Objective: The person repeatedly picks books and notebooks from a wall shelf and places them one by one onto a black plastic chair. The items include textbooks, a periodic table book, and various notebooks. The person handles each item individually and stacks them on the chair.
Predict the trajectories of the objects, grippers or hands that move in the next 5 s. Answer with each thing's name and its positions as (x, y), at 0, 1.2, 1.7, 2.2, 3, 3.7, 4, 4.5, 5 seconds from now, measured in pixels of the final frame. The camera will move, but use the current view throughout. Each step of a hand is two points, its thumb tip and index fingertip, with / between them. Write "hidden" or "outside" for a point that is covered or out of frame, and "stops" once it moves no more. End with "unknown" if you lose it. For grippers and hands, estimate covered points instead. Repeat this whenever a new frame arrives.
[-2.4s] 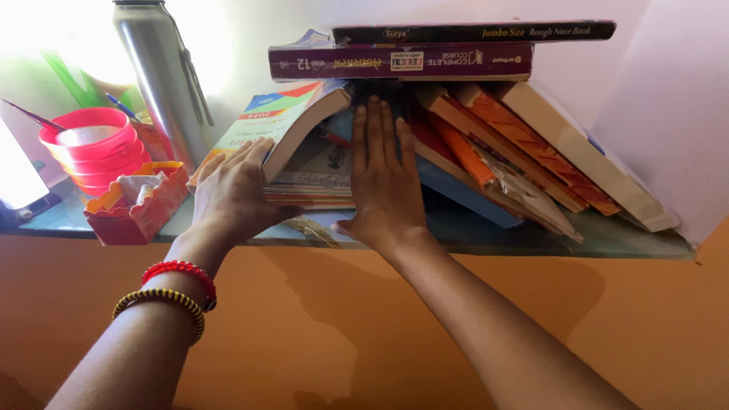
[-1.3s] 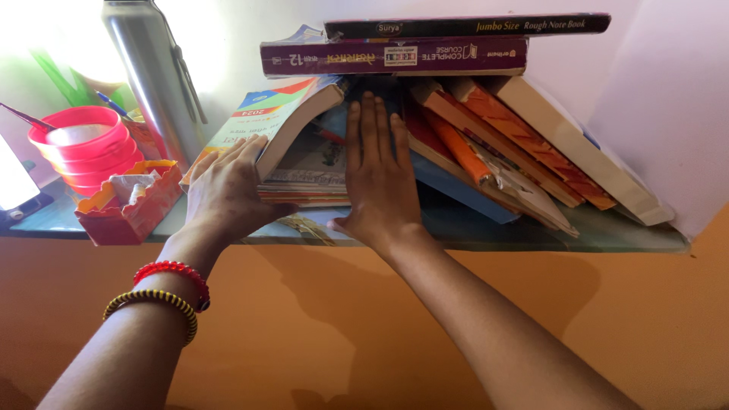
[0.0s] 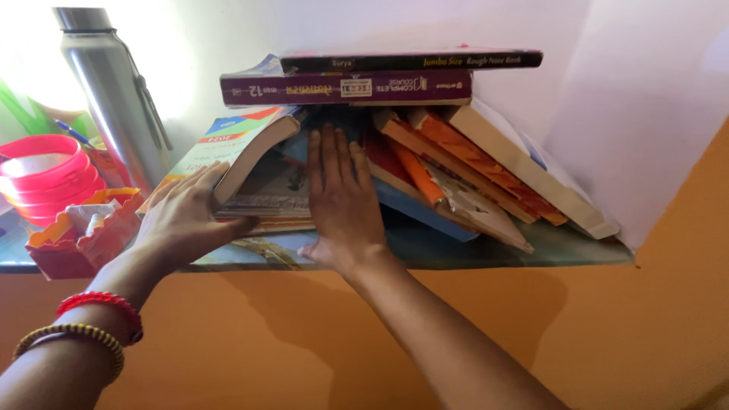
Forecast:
pink and yellow notebook: (410, 59) (410, 59) (410, 59) (415, 50) (403, 54) (400, 54) outside outside (621, 35)
left hand: (256, 222)/(223, 160) (285, 87)/(233, 35) (331, 79)/(322, 41) (315, 67)/(325, 52) (317, 74)/(314, 65) (301, 81)/(252, 6) (309, 28)/(211, 4) outside (533, 24)/(530, 47)
right hand: (303, 254)/(319, 132) (329, 187)/(337, 147) (361, 124)/(397, 74) (379, 101)/(407, 40) (393, 88)/(399, 55) (437, 67)/(425, 29) outside outside outside/(713, 49)

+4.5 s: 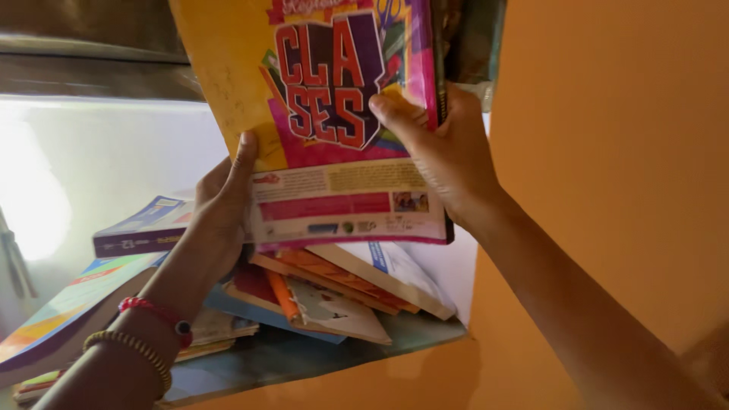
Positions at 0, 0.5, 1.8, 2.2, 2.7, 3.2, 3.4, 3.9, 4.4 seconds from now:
pink and yellow notebook: (328, 100) (406, 193) outside outside outside outside outside outside outside
left hand: (247, 143)/(277, 157) (338, 194)/(348, 202) outside/(619, 392) outside outside outside outside outside outside
right hand: (378, 109)/(382, 105) (444, 194)/(443, 197) outside outside outside outside outside outside outside

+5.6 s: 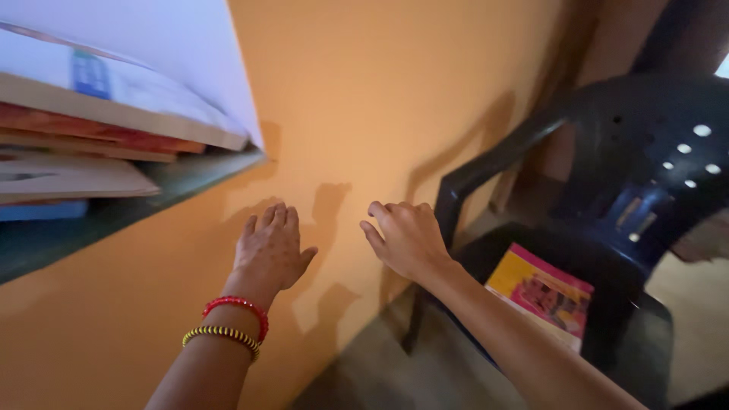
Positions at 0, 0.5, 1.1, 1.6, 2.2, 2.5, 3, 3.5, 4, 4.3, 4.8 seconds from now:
left hand: (313, 251)/(287, 206) (211, 211)/(170, 152) (3, 175)/outside outside outside outside outside outside outside outside outside
right hand: (366, 227)/(379, 220) (238, 191)/(261, 160) (48, 164)/(87, 123) outside outside outside outside outside outside outside outside

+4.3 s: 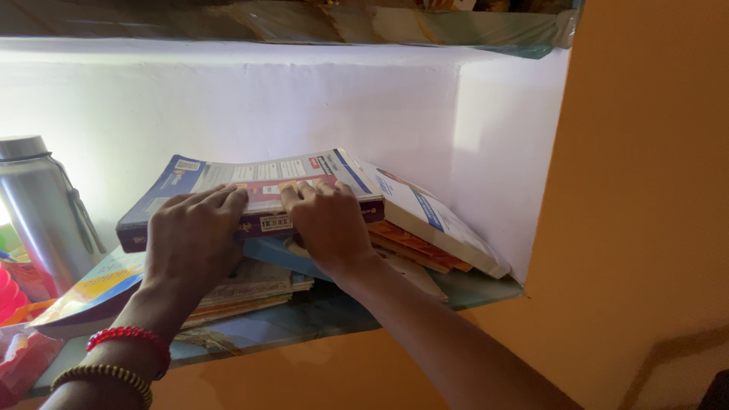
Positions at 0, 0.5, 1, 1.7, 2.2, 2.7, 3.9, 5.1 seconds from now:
textbook with purple spine: (255, 194) (254, 209) (313, 161) (354, 182) (372, 194) (474, 244) outside outside
left hand: (234, 223)/(243, 195) (241, 233)/(250, 203) (264, 132)/(194, 28) (344, 177)/(221, 224) (312, 240)/(332, 240) (388, 227)/(394, 248) outside outside
right hand: (293, 224)/(294, 193) (309, 218)/(301, 192) (383, 179)/(386, 137) (439, 221)/(449, 187) (461, 258)/(461, 232) (528, 271)/(521, 251) outside outside

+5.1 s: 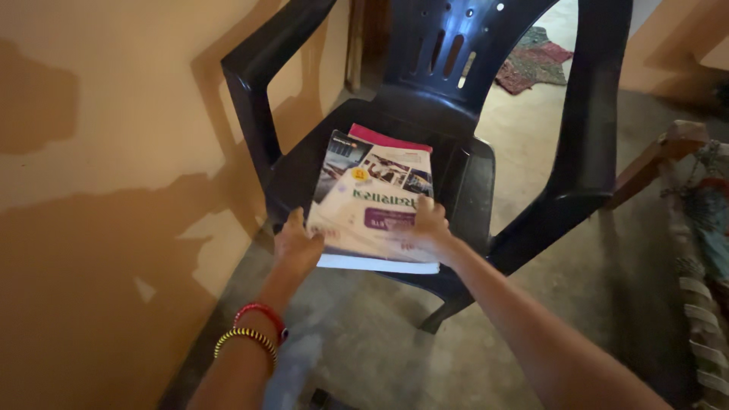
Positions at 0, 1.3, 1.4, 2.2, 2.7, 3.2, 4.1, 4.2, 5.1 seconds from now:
textbook with purple spine: (376, 202) (281, 271) stops
left hand: (320, 232)/(297, 207) outside outside unknown
right hand: (389, 232)/(421, 199) outside outside unknown

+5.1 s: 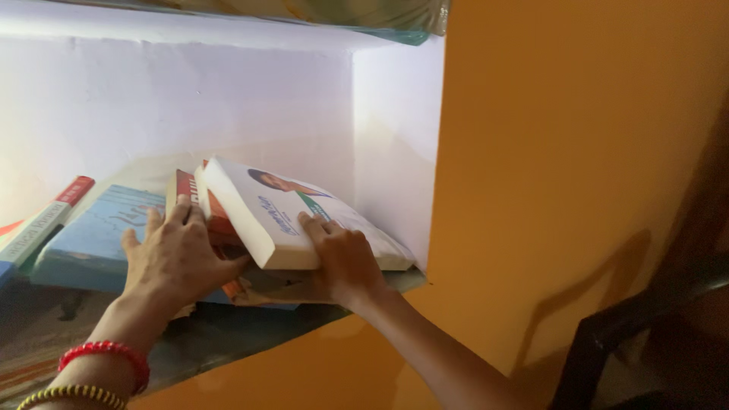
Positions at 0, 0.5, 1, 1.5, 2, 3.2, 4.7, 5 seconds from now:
thick white book: (298, 214) (302, 226) (449, 220) (556, 338) (675, 393) outside outside outside
left hand: (254, 267)/(199, 216) (288, 243)/(185, 170) (372, 208)/(367, 205) (476, 272)/(472, 292) (580, 318)/(566, 327) outside (487, 363)/(448, 318) (419, 345)/(386, 312)
right hand: (317, 258)/(305, 214) (357, 283)/(345, 233) (479, 222)/(490, 200) (597, 265)/(590, 252) (728, 330)/(705, 329) outside (549, 377)/(549, 332) (472, 354)/(473, 310)

